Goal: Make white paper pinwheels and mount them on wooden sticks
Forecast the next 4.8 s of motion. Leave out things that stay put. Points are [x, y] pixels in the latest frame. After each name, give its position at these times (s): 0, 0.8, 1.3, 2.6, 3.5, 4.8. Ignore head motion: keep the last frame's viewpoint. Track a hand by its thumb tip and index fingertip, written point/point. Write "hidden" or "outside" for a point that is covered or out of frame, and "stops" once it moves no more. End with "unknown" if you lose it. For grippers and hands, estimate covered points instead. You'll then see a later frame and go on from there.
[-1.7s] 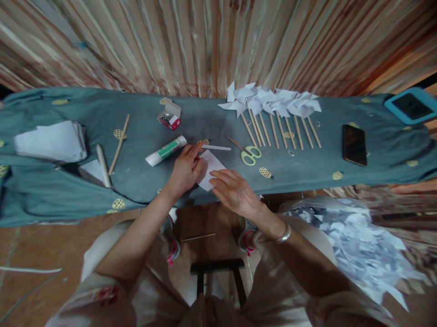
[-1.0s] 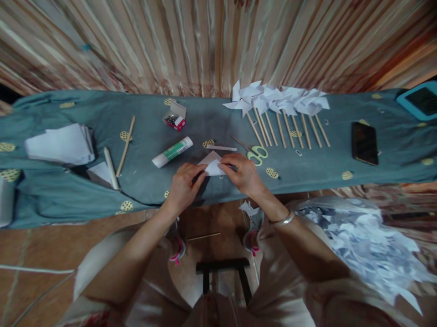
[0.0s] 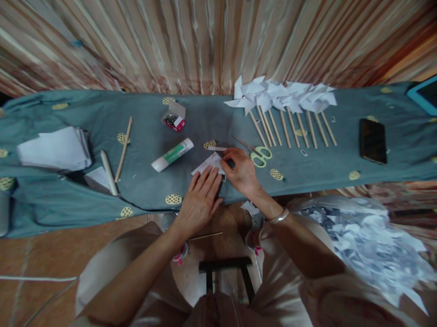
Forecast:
white paper square: [210, 165] [211, 165] [211, 165] [215, 167] [217, 172] [216, 185]
left hand: [222, 198]/[222, 176] [222, 198]/[223, 176] [222, 199]/[223, 176] [213, 202]/[213, 180] [205, 200]/[208, 185] [197, 185]/[201, 174]
right hand: [223, 160]/[221, 163] [224, 160]/[222, 163] [223, 160]/[222, 161] [236, 173]/[235, 166] [220, 164]/[224, 153] [215, 174]/[214, 166]

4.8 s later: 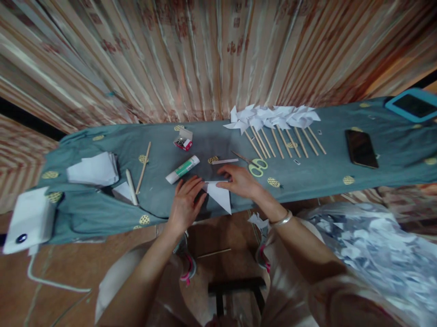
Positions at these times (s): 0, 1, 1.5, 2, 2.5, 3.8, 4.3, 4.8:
white paper square: [220, 193] [219, 198] [220, 187] [229, 195] [225, 183] [207, 167] [210, 169] [211, 169]
green-handled scissors: [252, 163] [252, 163] [252, 163] [252, 163] [250, 162] [233, 181] stops
left hand: [204, 193]/[206, 184] [208, 191]/[206, 175] [213, 184]/[207, 172] [229, 187]/[227, 190] [224, 176]/[220, 176] [205, 160]/[203, 160] [209, 162]/[208, 163] [209, 162]/[208, 163]
right hand: [218, 184]/[217, 177] [218, 200]/[215, 185] [221, 186]/[222, 180] [222, 173]/[224, 174] [254, 165]/[252, 160] [233, 186]/[228, 185] [234, 190]/[228, 187] [235, 190]/[229, 187]

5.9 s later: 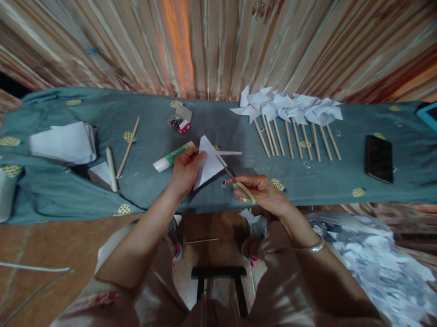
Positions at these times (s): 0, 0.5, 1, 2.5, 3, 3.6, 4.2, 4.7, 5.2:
white paper square: [209, 162] [212, 166] [215, 169] [223, 180] [215, 171] [209, 167] [204, 172] [212, 181] [215, 183]
green-handled scissors: [234, 180] [235, 180] [235, 180] [237, 176] [250, 165] [248, 160] [250, 163] stops
left hand: [208, 153]/[207, 152] [213, 157]/[211, 156] [217, 160]/[215, 159] [230, 169]/[226, 170] [211, 155]/[212, 158] [221, 172]/[200, 145] [204, 170]/[205, 153] [200, 182]/[211, 171] [205, 194]/[212, 193]
right hand: [232, 193]/[225, 185] [233, 193]/[226, 185] [233, 191]/[227, 184] [233, 189]/[234, 186] [252, 174]/[255, 162] [253, 169]/[254, 159] [216, 184]/[207, 177] [224, 189]/[217, 187] [224, 197]/[220, 195]

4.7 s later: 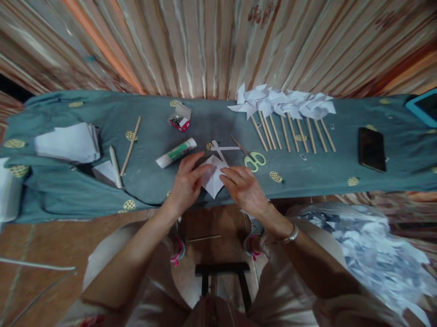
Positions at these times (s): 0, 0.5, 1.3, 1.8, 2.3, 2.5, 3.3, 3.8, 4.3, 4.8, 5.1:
left hand: [201, 176]/[212, 165] [206, 188]/[213, 186] [210, 183]/[210, 181] [211, 183]/[213, 176] [218, 203]/[223, 182] [219, 202]/[223, 181] [219, 203]/[222, 181] [219, 203]/[222, 181] [218, 203]/[222, 181] [205, 199]/[210, 187] [196, 196]/[202, 189]
right hand: [224, 183]/[218, 181] [225, 189]/[221, 188] [223, 181]/[224, 184] [224, 176]/[224, 180] [224, 174]/[223, 179] [224, 174]/[223, 179] [224, 172]/[223, 177] [223, 171]/[223, 176] [223, 181]/[224, 177] [234, 183]/[231, 177] [241, 184]/[233, 179]

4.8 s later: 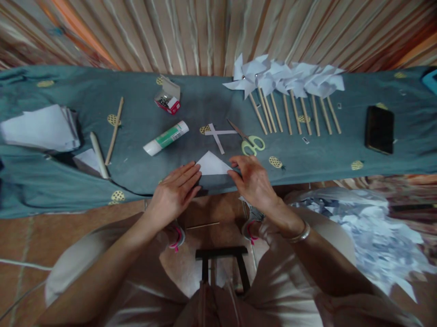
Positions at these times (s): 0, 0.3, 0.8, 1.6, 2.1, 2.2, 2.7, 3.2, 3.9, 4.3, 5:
white paper square: [212, 165] [211, 166] [210, 165] [197, 157] [203, 164] [203, 165] [203, 166] [202, 157] [219, 145] [214, 141] [194, 121]
left hand: [199, 188]/[204, 174] [189, 185]/[196, 178] [189, 183]/[193, 179] [188, 152]/[195, 162] [199, 161]/[195, 164] [199, 161]/[195, 165] [198, 162]/[192, 168] [199, 157]/[191, 164] [198, 142]/[192, 151] [208, 140]/[206, 145] [187, 123]/[189, 128]
right hand: [230, 170]/[227, 164] [237, 171]/[229, 166] [225, 170]/[224, 168] [222, 157]/[217, 159] [219, 160]/[220, 138] [216, 166]/[217, 141] [221, 161]/[218, 146] [229, 148]/[225, 141] [230, 143]/[227, 145] [224, 138]/[223, 146] [249, 147]/[248, 139]

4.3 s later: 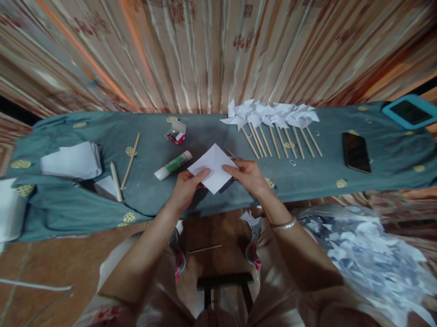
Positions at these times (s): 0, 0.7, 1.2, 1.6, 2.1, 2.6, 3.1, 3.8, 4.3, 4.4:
white paper square: [214, 168] [198, 153] [186, 145] [181, 144] [186, 146] [187, 146] [189, 147] [192, 149] stops
green-handled scissors: [239, 160] [239, 163] [220, 166] [209, 178] stops
left hand: [209, 169]/[208, 171] [193, 155]/[194, 158] [178, 147]/[187, 149] [172, 145]/[185, 148] [179, 147]/[188, 151] [179, 147]/[187, 149] [183, 149]/[191, 153] [186, 151]/[196, 155] stops
right hand: [223, 166]/[222, 171] [245, 171]/[243, 163] [224, 176]/[223, 168] [213, 185]/[208, 185] [209, 189]/[205, 187] [208, 191]/[206, 187] stops

